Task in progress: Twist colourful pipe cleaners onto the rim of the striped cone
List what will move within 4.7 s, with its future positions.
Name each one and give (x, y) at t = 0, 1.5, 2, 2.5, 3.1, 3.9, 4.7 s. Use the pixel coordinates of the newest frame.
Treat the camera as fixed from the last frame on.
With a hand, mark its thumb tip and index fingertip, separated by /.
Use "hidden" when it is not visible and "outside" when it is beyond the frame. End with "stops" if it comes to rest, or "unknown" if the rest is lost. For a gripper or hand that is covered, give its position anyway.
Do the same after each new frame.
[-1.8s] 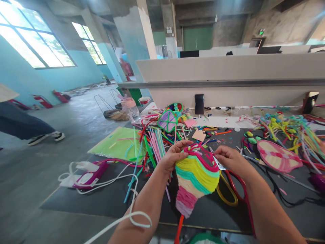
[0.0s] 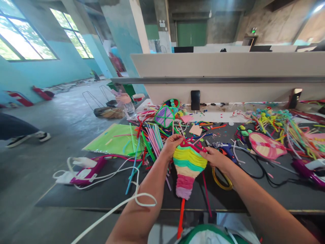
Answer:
striped pipe-cleaner cone with orange handle: (188, 166) (192, 170) (193, 170) (192, 171) (193, 172) (193, 171) (197, 171)
long magenta pipe cleaner: hidden (216, 165) (214, 162) (206, 160) (205, 147) (191, 138) (195, 132)
left hand: (185, 138)/(184, 138) (187, 139)/(186, 140) (188, 140)/(187, 141) (189, 140)/(187, 142) (190, 144)/(190, 145) (192, 143)/(188, 136) (198, 154)/(199, 144)

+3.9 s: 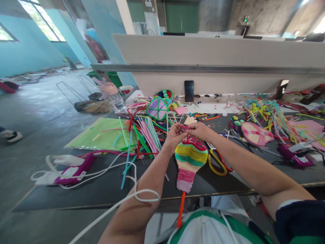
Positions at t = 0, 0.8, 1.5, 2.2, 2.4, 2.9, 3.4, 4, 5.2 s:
striped pipe-cleaner cone with orange handle: (190, 161) (194, 161) (196, 159) (197, 157) (196, 157) (195, 157) (196, 157) (194, 156) (192, 155)
long magenta pipe cleaner: (187, 129) (191, 122) (195, 123) (198, 128) (199, 129) (197, 129) (196, 128) (189, 130) (184, 133)
left hand: (188, 134)/(183, 127) (195, 144)/(195, 134) (193, 125)/(193, 123) (198, 131)/(199, 130) (199, 134)/(200, 132) (195, 131)/(195, 128) (192, 126)/(191, 126) (181, 118)/(179, 121) (182, 119)/(178, 119)
right hand: (185, 132)/(189, 135) (190, 123)/(188, 127) (197, 126)/(195, 132) (198, 127)/(197, 130) (198, 131)/(197, 130) (198, 130)/(197, 128) (199, 127)/(201, 129) (207, 122)/(209, 125) (193, 136)/(191, 138)

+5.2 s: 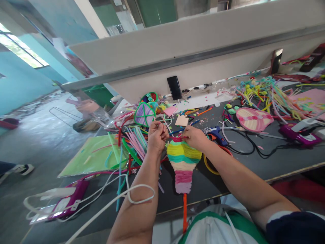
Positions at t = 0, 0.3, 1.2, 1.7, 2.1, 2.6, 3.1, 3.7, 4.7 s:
striped pipe-cleaner cone with orange handle: (184, 161) (185, 161) (178, 147) (179, 156) (182, 157) (183, 158) (183, 162) (187, 163) (188, 164)
long magenta pipe cleaner: (172, 138) (167, 132) (160, 124) (156, 128) (153, 127) (156, 125) (157, 124) (173, 133) (183, 123)
left hand: (164, 124)/(160, 125) (165, 124)/(166, 122) (169, 130)/(166, 121) (171, 130)/(172, 129) (174, 132)/(175, 133) (173, 129)/(173, 129) (172, 129)/(172, 133) (182, 137)/(183, 136) (178, 136)/(182, 137)
right hand: (183, 138)/(181, 140) (184, 138)/(184, 139) (190, 123)/(183, 118) (182, 138)/(175, 132) (184, 127)/(177, 127) (187, 122)/(184, 129) (187, 122)/(189, 133) (185, 126)/(184, 131) (182, 130)/(178, 131)

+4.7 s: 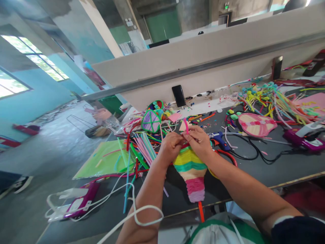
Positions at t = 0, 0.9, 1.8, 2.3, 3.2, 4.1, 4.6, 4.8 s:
striped pipe-cleaner cone with orange handle: (191, 167) (187, 162) (188, 168) (191, 177) (194, 178) (200, 182) (200, 183) (196, 183)
long magenta pipe cleaner: (186, 129) (177, 135) (186, 139) (188, 147) (190, 146) (197, 144) (193, 143) (179, 149)
left hand: (182, 141)/(185, 142) (162, 136)/(164, 136) (172, 146)/(172, 142) (173, 153)/(175, 143) (176, 143)/(181, 146) (194, 157)/(193, 157) (190, 157)/(191, 157) (185, 158)/(185, 158)
right hand: (186, 135)/(182, 136) (194, 128)/(196, 136) (186, 140)/(191, 143) (195, 142)/(195, 147) (192, 148)/(195, 151) (195, 148)/(195, 149) (196, 153)/(191, 142) (196, 146)/(191, 149)

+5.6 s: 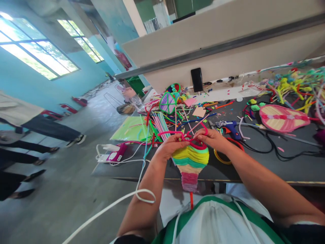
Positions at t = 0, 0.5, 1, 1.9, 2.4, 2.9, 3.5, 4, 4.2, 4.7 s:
striped pipe-cleaner cone with orange handle: (190, 161) (188, 161) (186, 161) (185, 161) (184, 157) (188, 153) (190, 155) (192, 157) (192, 158) (189, 160)
long magenta pipe cleaner: (180, 134) (177, 131) (175, 132) (173, 135) (171, 127) (176, 122) (174, 126) (176, 128) (176, 128) (170, 132)
left hand: (190, 142)/(189, 137) (188, 142)/(189, 140) (185, 143)/(187, 141) (185, 145)/(186, 143) (183, 140)/(185, 138) (188, 135)/(188, 135) (182, 140)/(183, 139) (192, 139)/(194, 141) (194, 140)/(197, 140) (191, 142)/(195, 141)
right hand: (198, 137)/(195, 140) (198, 142)/(191, 141) (195, 149)/(191, 147) (194, 148)/(190, 147) (196, 136)/(193, 137) (199, 136)/(196, 136) (197, 139)/(196, 139) (198, 139)/(196, 140) (197, 140)/(197, 137) (198, 139)/(201, 139)

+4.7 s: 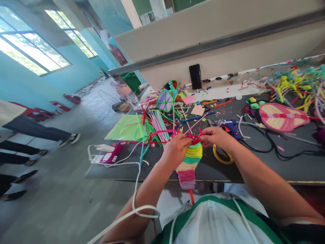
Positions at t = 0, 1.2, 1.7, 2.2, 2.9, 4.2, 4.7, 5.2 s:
long magenta pipe cleaner: (168, 132) (171, 130) (170, 133) (173, 133) (169, 134) (174, 133) (175, 124) (177, 127)
left hand: (190, 142)/(194, 141) (196, 144)/(199, 143) (195, 145)/(199, 144) (196, 146)/(200, 148) (194, 145)/(197, 144) (194, 148)/(196, 145) (187, 140)/(191, 138) (188, 143)/(189, 143)
right hand: (198, 139)/(201, 139) (196, 134)/(201, 137) (197, 137)/(200, 141) (194, 137)/(199, 141) (195, 138)/(193, 140) (197, 139)/(202, 134) stops

